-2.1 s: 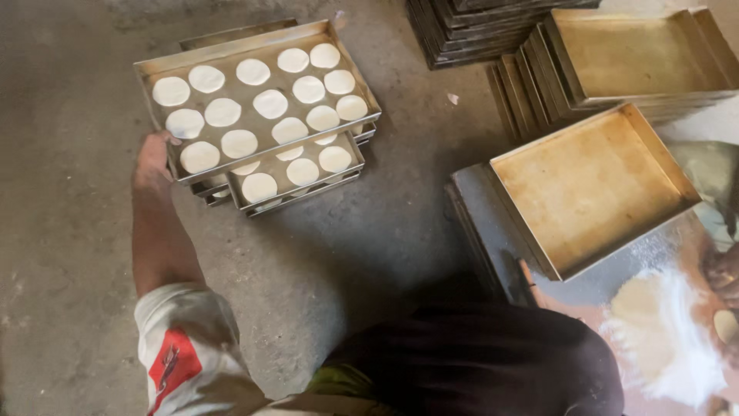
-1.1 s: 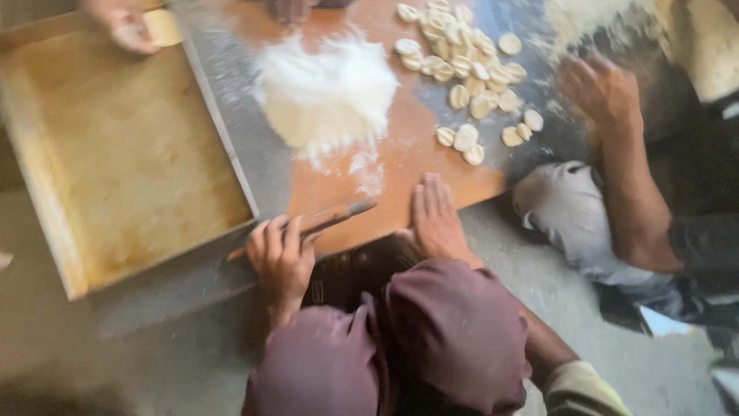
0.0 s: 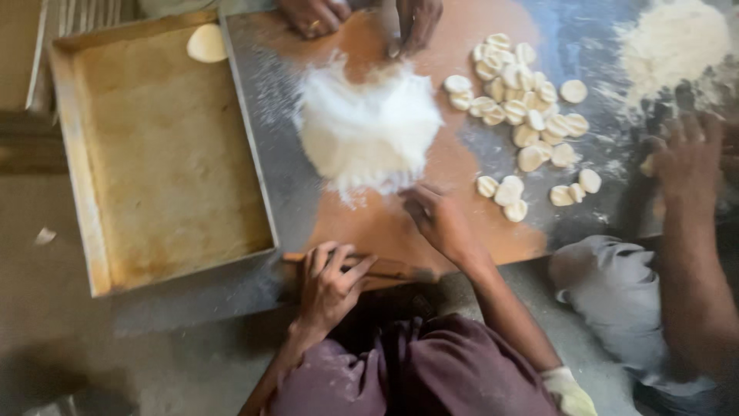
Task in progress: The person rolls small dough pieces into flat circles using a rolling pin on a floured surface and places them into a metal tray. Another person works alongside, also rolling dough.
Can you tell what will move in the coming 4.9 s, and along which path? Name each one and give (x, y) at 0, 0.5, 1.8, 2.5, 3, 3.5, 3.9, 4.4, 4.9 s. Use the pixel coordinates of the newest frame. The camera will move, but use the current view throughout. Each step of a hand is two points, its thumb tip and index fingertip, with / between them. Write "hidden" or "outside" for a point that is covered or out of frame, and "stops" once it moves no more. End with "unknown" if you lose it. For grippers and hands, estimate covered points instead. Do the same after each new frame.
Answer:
wooden rolling pin: (358, 266) (362, 285) (378, 236) (378, 267) (371, 266) (345, 298) (331, 292) (395, 269) (370, 219)
small dough round: hidden (376, 216) (396, 220) (396, 238) (388, 243) (242, 218) (230, 245) stops
left hand: (366, 276)/(375, 255) (367, 281)/(373, 274) (383, 240)/(373, 230) (381, 276)/(377, 258) (368, 281)/(362, 266) (346, 299)/(346, 287) (343, 295)/(348, 284) (368, 289)/(371, 283) (353, 231)/(372, 222)
right hand: (416, 191)/(406, 183) (395, 247)/(382, 217) (434, 226)/(423, 198) (416, 254)/(409, 233) (404, 242)/(401, 210) (257, 246)/(254, 238) (249, 242)/(247, 231) (288, 279)/(276, 247) (506, 194)/(509, 170)

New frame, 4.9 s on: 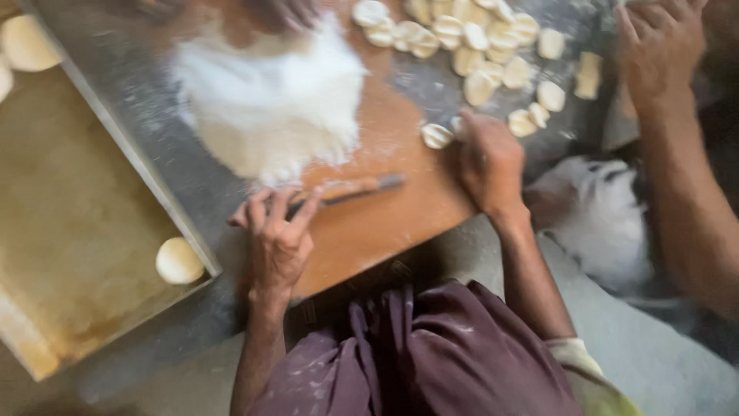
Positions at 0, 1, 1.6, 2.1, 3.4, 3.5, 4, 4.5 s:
wooden rolling pin: (318, 198) (319, 226) (322, 238) (316, 214) (305, 281) (302, 277) (297, 302) (335, 258)
small dough round: (460, 126) (324, 210) (324, 210) (324, 210) (264, 243) (184, 242) (96, 294) (112, 264)
left hand: (304, 212)/(323, 198) (320, 223)/(312, 213) (324, 252)/(313, 235) (319, 219)/(303, 213) (300, 286)/(286, 268) (299, 288)/(286, 269) (295, 298)/(285, 279) (326, 270)/(346, 249)
right hand: (468, 142)/(467, 113) (347, 219)/(342, 174) (363, 220)/(352, 205) (349, 171)/(336, 153) (263, 239)/(257, 230) (184, 253)/(174, 247) (134, 289)/(96, 292) (439, 171)/(432, 142)

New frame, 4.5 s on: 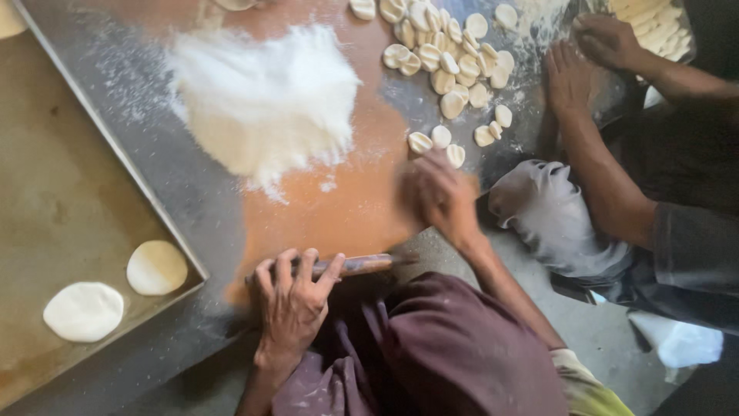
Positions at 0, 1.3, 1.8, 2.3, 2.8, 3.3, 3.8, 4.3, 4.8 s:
wooden rolling pin: (329, 268) (311, 255) (291, 181) (320, 251) (300, 193) (317, 242) (311, 218) (304, 281) (277, 292)
small dough round: (455, 155) (312, 183) (315, 183) (326, 203) (325, 196) (333, 200) (338, 206) (221, 228) outside
left hand: (321, 281)/(340, 258) (311, 255)/(315, 242) (307, 181)/(293, 164) (316, 258)/(307, 238) (308, 199)/(287, 190) (319, 254)/(312, 233) (321, 231)/(306, 211) (307, 293)/(293, 271) (284, 283)/(278, 269)
right hand: (417, 179)/(411, 154) (336, 215)/(319, 190) (330, 194)/(332, 141) (341, 197)/(327, 169) (356, 198)/(339, 163) (345, 192)/(335, 162) (359, 170)/(346, 147) (222, 239)/(208, 228) (18, 349)/outside

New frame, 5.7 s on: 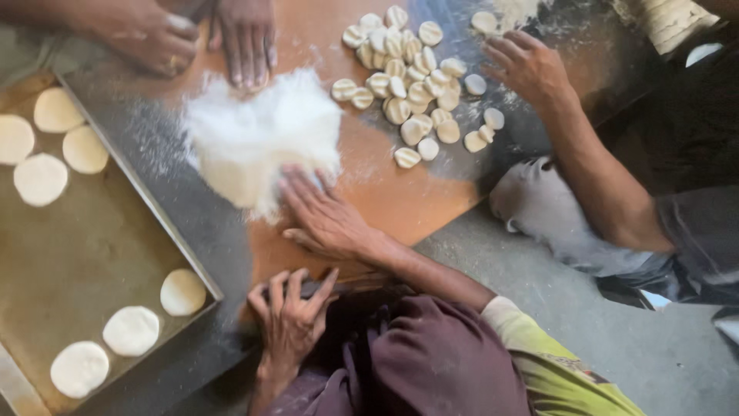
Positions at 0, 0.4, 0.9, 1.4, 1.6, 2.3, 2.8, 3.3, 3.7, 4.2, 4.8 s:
wooden rolling pin: (328, 289) (292, 224) (329, 283) (311, 232) (293, 208) (319, 245) (311, 262) (320, 220) (326, 307) (309, 311) (313, 312)
small dough round: hidden (393, 116) (351, 167) (303, 223) (303, 223) (327, 218) (324, 226) (344, 224) (328, 253) (90, 268) (126, 254)
left hand: (327, 299)/(333, 273) (289, 244)/(297, 221) (317, 294)/(328, 274) (308, 243)/(302, 229) (298, 212)/(289, 197) (323, 250)/(314, 238) (318, 277)/(308, 258) (327, 229)/(313, 216) (310, 309)/(305, 292) (298, 307)/(294, 297) (310, 303)/(306, 293)
right hand: (305, 230)/(299, 176) (396, 130)/(401, 106) (312, 217)/(289, 200) (347, 217)/(331, 188) (332, 225)/(328, 179) (341, 196)/(327, 162) (343, 213)/(331, 196) (363, 178)/(348, 158) (338, 251)/(333, 239) (128, 277)/(115, 264) (279, 257)/(269, 221)

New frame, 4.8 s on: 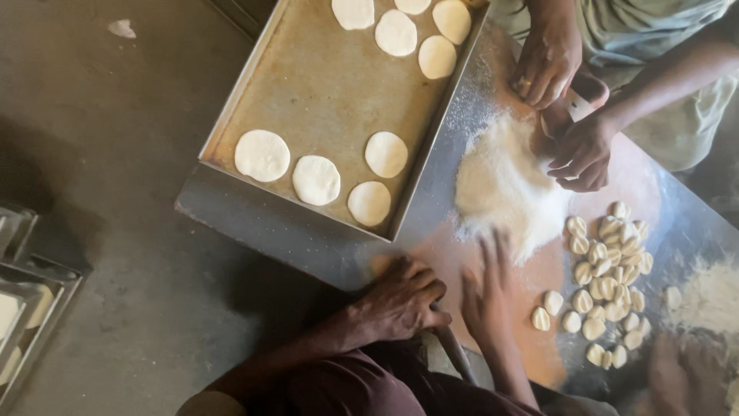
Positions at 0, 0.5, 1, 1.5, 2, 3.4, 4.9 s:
wooden rolling pin: (439, 326) (449, 325) (482, 265) (460, 320) (475, 301) (489, 274) (432, 316)
small dough round: (553, 303) (553, 303) (554, 294) (550, 291) (545, 285) (545, 285) (321, 143)
left hand: (445, 318)/(444, 308) (436, 326)/(460, 320) (459, 265)/(486, 263) (440, 316)/(470, 314) (460, 290)/(471, 288) (485, 280)/(484, 259) (426, 309)/(435, 297)
right hand: (467, 269)/(483, 240) (467, 257)/(511, 233) (568, 308)/(586, 290) (514, 272)/(516, 251) (535, 301)/(519, 269) (520, 294)/(539, 266) (344, 163)/(333, 140)

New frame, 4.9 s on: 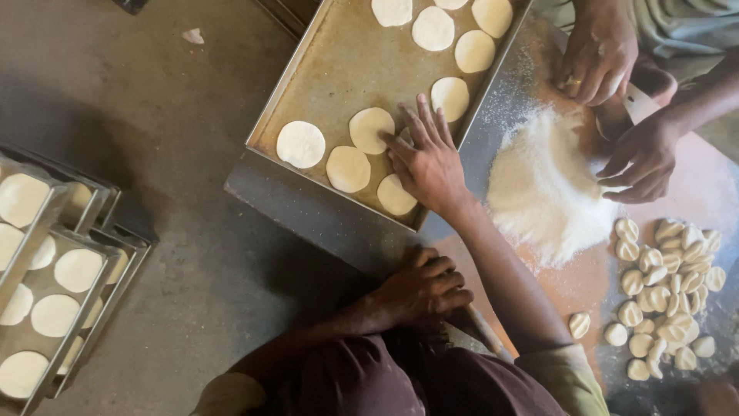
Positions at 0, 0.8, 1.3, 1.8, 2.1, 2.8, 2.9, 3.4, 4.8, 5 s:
wooden rolling pin: (464, 312) (491, 323) (520, 276) (496, 318) (481, 325) (531, 284) (519, 292) (539, 264) (483, 310) (480, 314)
small dough round: hidden hidden hidden hidden (563, 279) (554, 286) (554, 286) (554, 286) (488, 237) (402, 115)
left hand: (458, 305)/(468, 294) (474, 322)/(508, 322) (494, 279)/(525, 274) (472, 312)/(514, 316) (465, 318)/(494, 323) (512, 292)/(527, 271) (501, 300)/(516, 280) (532, 273)/(534, 257) (470, 308)/(487, 283) (467, 308)/(474, 291)
right hand: (391, 153)/(382, 129) (515, 292)/(567, 271) (677, 286)/(714, 276) (560, 276)/(564, 247) (530, 312)/(553, 272) (558, 328)/(568, 300) (550, 328)/(555, 304) (556, 295)/(600, 271) (501, 235)/(502, 227) (398, 129)/(396, 117)

